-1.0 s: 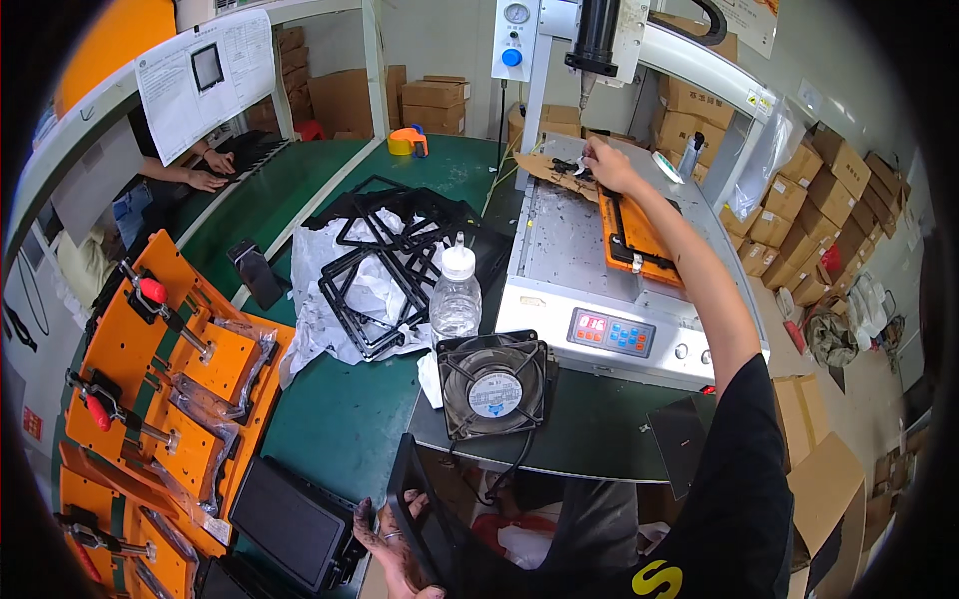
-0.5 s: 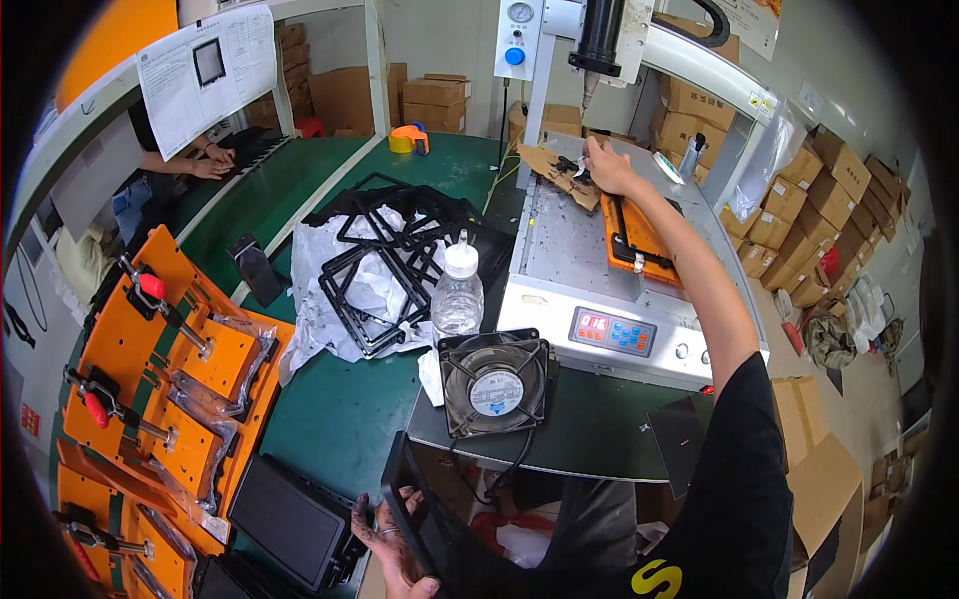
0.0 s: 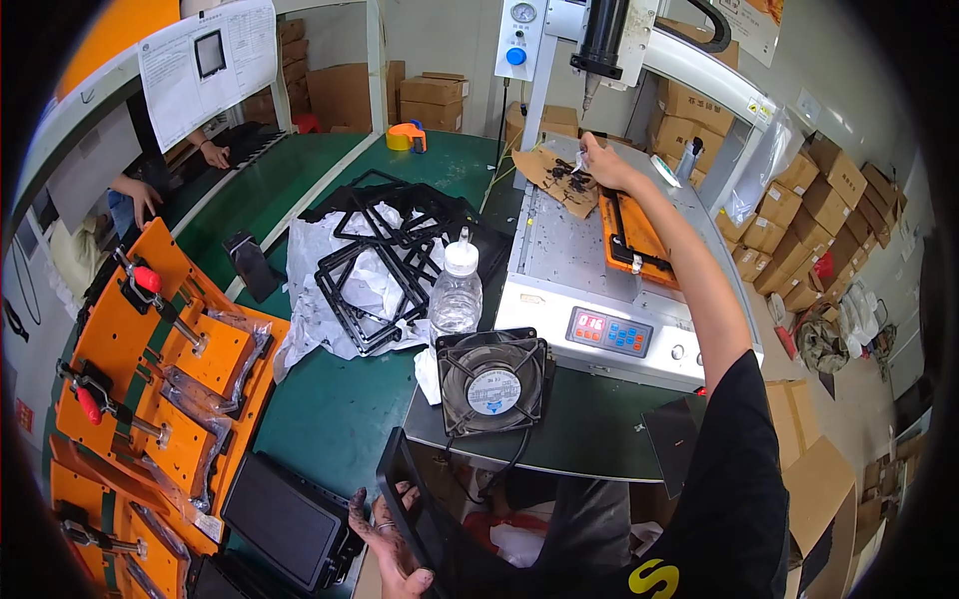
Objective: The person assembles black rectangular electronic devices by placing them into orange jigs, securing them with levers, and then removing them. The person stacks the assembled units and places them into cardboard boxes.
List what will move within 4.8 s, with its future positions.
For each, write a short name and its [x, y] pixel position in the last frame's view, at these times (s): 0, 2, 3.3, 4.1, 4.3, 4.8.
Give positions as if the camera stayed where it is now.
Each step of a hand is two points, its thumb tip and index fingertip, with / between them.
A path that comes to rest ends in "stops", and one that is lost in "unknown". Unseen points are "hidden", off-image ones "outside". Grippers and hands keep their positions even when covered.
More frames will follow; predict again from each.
black rectangular plastic frame: [409, 505] [558, 536] [576, 580] [550, 550] [540, 549] [531, 549]
flat black panel with small logo: [673, 442] [673, 442] [673, 442] [714, 470] [606, 525] [569, 551]
left hand: [426, 568]/[348, 489] [567, 597]/[488, 487] [483, 598]/[611, 566] [482, 584]/[569, 496] [489, 592]/[562, 499] [491, 596]/[553, 521]
right hand: [586, 157]/[586, 147] [746, 397]/[760, 380] [652, 506]/[549, 461] [704, 485]/[715, 452] [650, 546]/[647, 529] [594, 592]/[579, 582]

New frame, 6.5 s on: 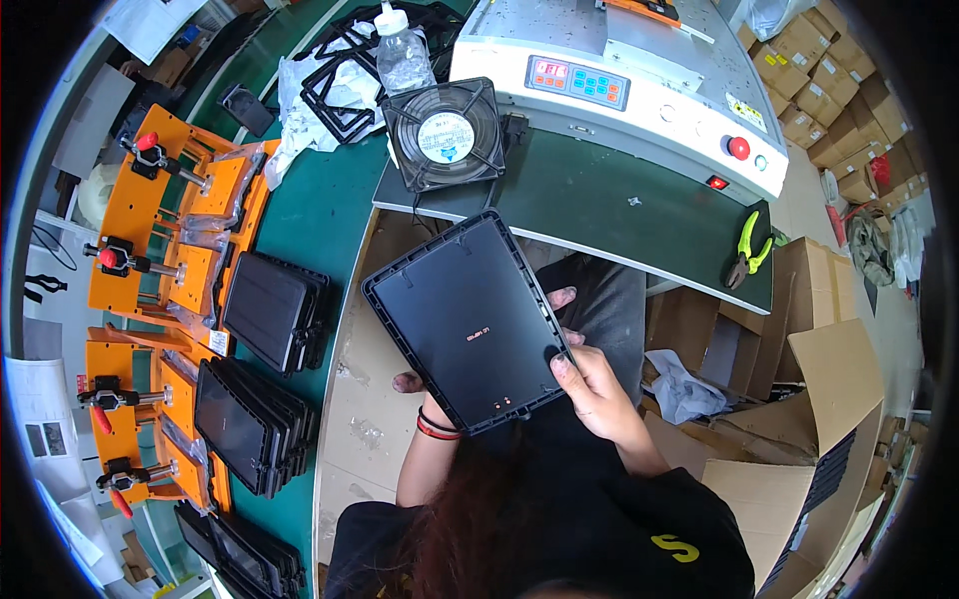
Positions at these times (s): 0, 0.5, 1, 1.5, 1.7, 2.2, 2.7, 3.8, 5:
black rectangular plastic frame: [470, 323] [481, 313] [485, 314] [504, 343] [392, 283] [314, 205] [298, 198] [252, 203] [247, 201]
flat black panel with small logo: [474, 325] [484, 315] [486, 315] [502, 346] [384, 285] [304, 201] [289, 192] [247, 201] [242, 199]
red-handled toggle clamp lever: [145, 142] [145, 142] [145, 142] [145, 142] [145, 142] [145, 142] [107, 117] [118, 126] [109, 147]
left hand: [483, 323]/[542, 278] [424, 350]/[496, 248] [461, 307]/[451, 269] [483, 331]/[476, 294] [346, 284]/[357, 258] [199, 183]/[153, 219] [144, 79]/[118, 77] [131, 104]/[127, 124] [200, 222]/[183, 223]
right hand: [553, 359]/[545, 369] [560, 357]/[551, 356] [557, 354]/[544, 334] [553, 286]/[545, 231] [511, 343]/[534, 237] [355, 208]/[338, 203] [331, 197]/[317, 202] [252, 188]/[253, 179] [248, 186]/[256, 197]

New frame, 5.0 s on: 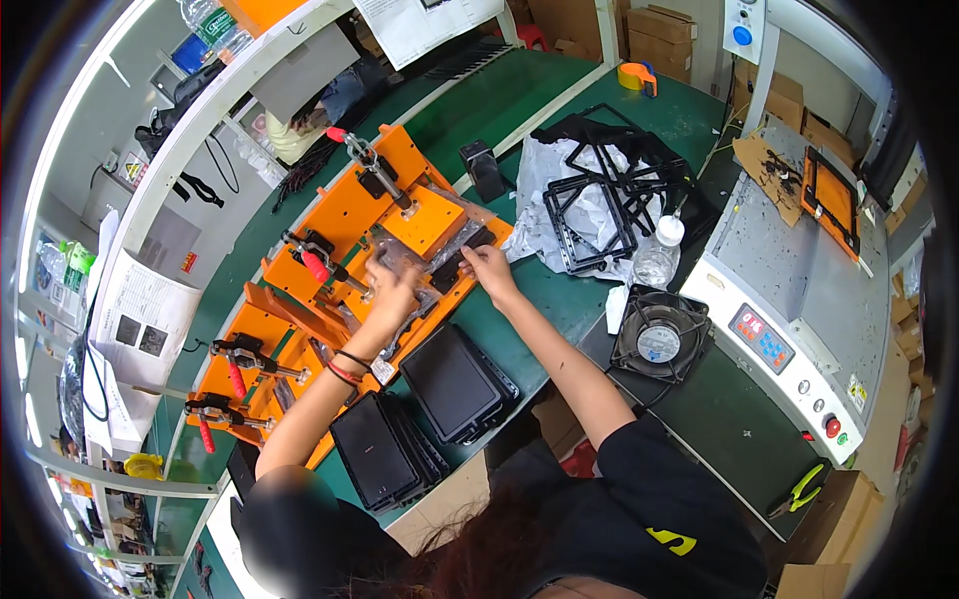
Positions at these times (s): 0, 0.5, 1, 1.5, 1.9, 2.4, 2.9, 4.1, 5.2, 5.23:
black rectangular plastic frame: [458, 258] [489, 282] [533, 334] [538, 327] [528, 325] [503, 312] [448, 333] [448, 382] hidden hidden
flat black panel with small logo: [457, 258] [488, 280] [531, 332] [536, 325] [526, 324] [503, 312] [448, 333] [446, 381] hidden hidden
red-handled toggle clamp lever: [337, 135] [337, 135] [331, 136] [398, 175] stops
left hand: [415, 264]/[394, 250] [400, 261]/[416, 264] [308, 122]/[320, 121] [377, 100]/[393, 101] [430, 136]/[428, 128] [431, 253]/[443, 260] [355, 287]/[392, 275] [415, 341]/[388, 314] [721, 418]/[732, 409] [727, 419]/[736, 413]
right hand: [465, 246]/[468, 258] [510, 311]/[513, 318] [555, 369]/[554, 376] [561, 359]/[561, 368] [556, 357]/[556, 364] [528, 358]/[529, 340] [483, 392]/[473, 371] [474, 430]/[480, 446] outside outside

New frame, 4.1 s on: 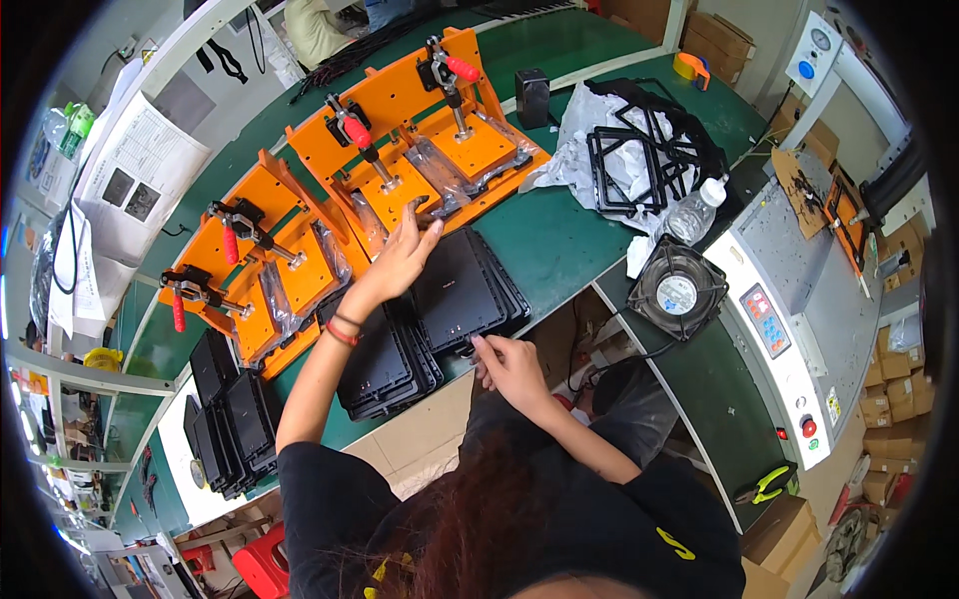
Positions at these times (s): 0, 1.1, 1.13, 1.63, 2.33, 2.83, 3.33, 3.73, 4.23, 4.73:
left hand: [437, 233]/[408, 205] [717, 384]/[725, 380] [721, 388]/[727, 385] [719, 381]/[723, 380] [577, 428]/[585, 413] [417, 502]/[411, 493] [434, 515]/[435, 509] [487, 578]/[493, 567] [300, 562]/[309, 544] [242, 524]/[250, 514]
right hand: [478, 342]/[477, 363] outside outside outside [737, 435]/[755, 423] [569, 365]/[579, 362] [556, 409]/[558, 412] [474, 461]/[473, 462] [177, 439]/[184, 440] [215, 485]/[191, 469]

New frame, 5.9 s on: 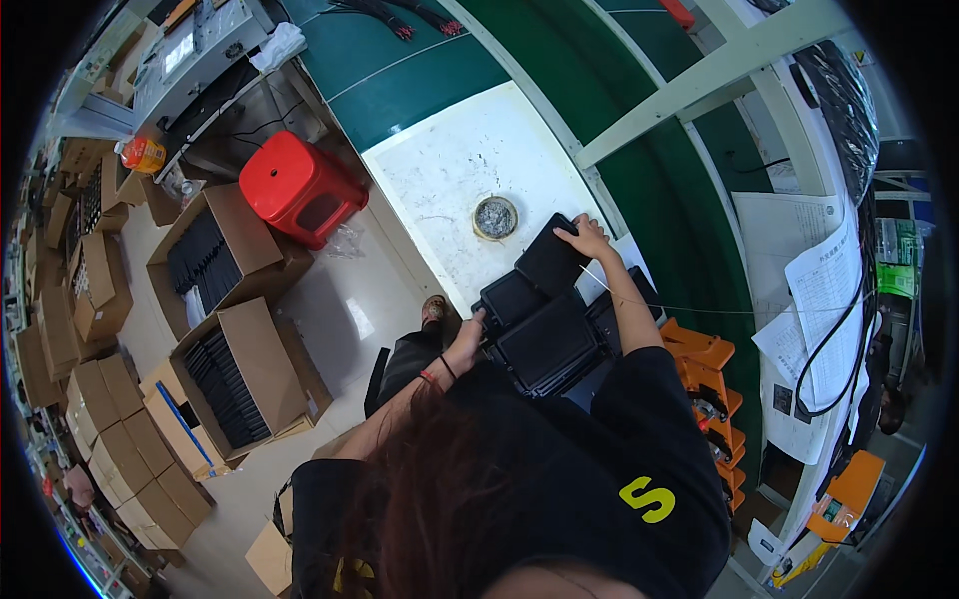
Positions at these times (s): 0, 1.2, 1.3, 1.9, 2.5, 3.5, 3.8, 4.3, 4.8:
black rectangular device: [553, 256] [534, 282] [534, 283] [511, 298] [512, 286] [521, 274] [520, 284] [362, 320] [257, 296]
stack of black rectangular devices: [512, 304] [519, 304] [519, 305] [514, 311] [513, 276] [516, 261] [513, 270] [347, 308] [234, 289]
left hand: [483, 308]/[494, 321] [542, 362]/[542, 336] [538, 361]/[534, 337] [487, 303]/[457, 314] [508, 308]/[457, 264] [507, 284]/[472, 260] [474, 280]/[511, 270] [337, 318]/[381, 292] [249, 314]/[285, 286]
right hand: [554, 234]/[578, 220] [544, 256]/[562, 246] [543, 259]/[562, 249] [523, 284]/[541, 273] [528, 286]/[535, 241] [538, 279]/[555, 226] [528, 273]/[548, 222] [355, 283]/[381, 245] [243, 260]/[264, 233]

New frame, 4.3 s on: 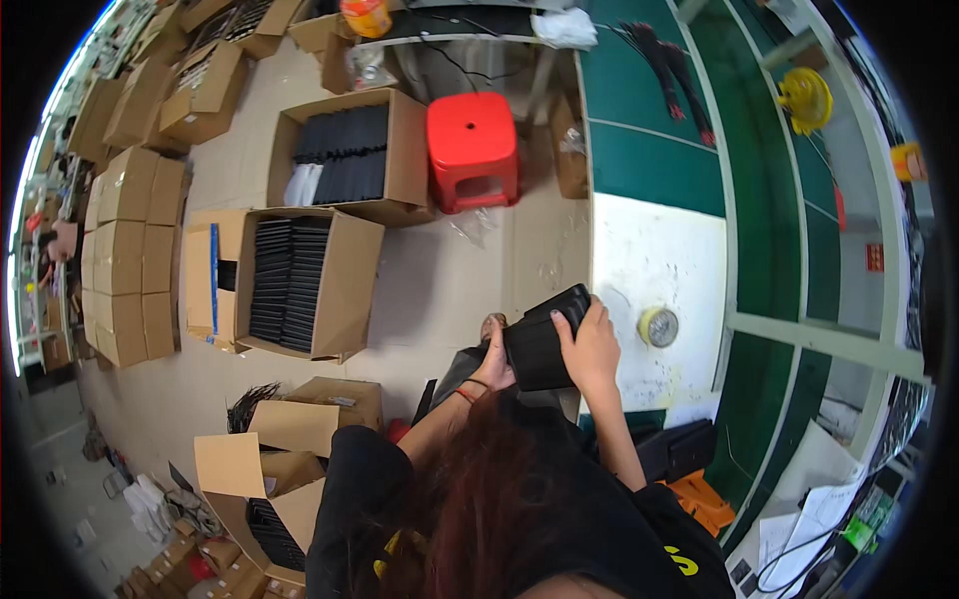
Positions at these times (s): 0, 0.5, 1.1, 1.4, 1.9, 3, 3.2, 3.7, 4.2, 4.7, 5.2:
black rectangular device: [541, 350] [448, 257] [321, 183] [315, 190] [325, 208] [331, 198] [324, 197] hidden hidden hidden hidden
stack of black rectangular devices: [547, 338] [451, 246] [319, 178] [316, 188] [325, 207] [328, 199] [320, 198] [315, 191] [323, 204] [309, 180] hidden
left hand: [489, 317]/[536, 319] [394, 246]/[446, 247] [291, 202]/[318, 190] [287, 212]/[310, 200] [299, 226]/[316, 216] [307, 215]/[322, 223] [309, 217]/[307, 225] [306, 189]/[303, 197] [312, 191]/[308, 197] [305, 174]/[300, 176] [417, 250]/[417, 242]
right hand: [557, 316]/[595, 300] [444, 203]/[477, 192] [300, 150]/[328, 144] [296, 165]/[318, 174] [309, 181]/[331, 183] [319, 172]/[333, 172] [318, 176]/[331, 175] [316, 167]/[326, 169] [326, 203]/[328, 206] [368, 200]/[367, 201] [492, 281]/[502, 268]

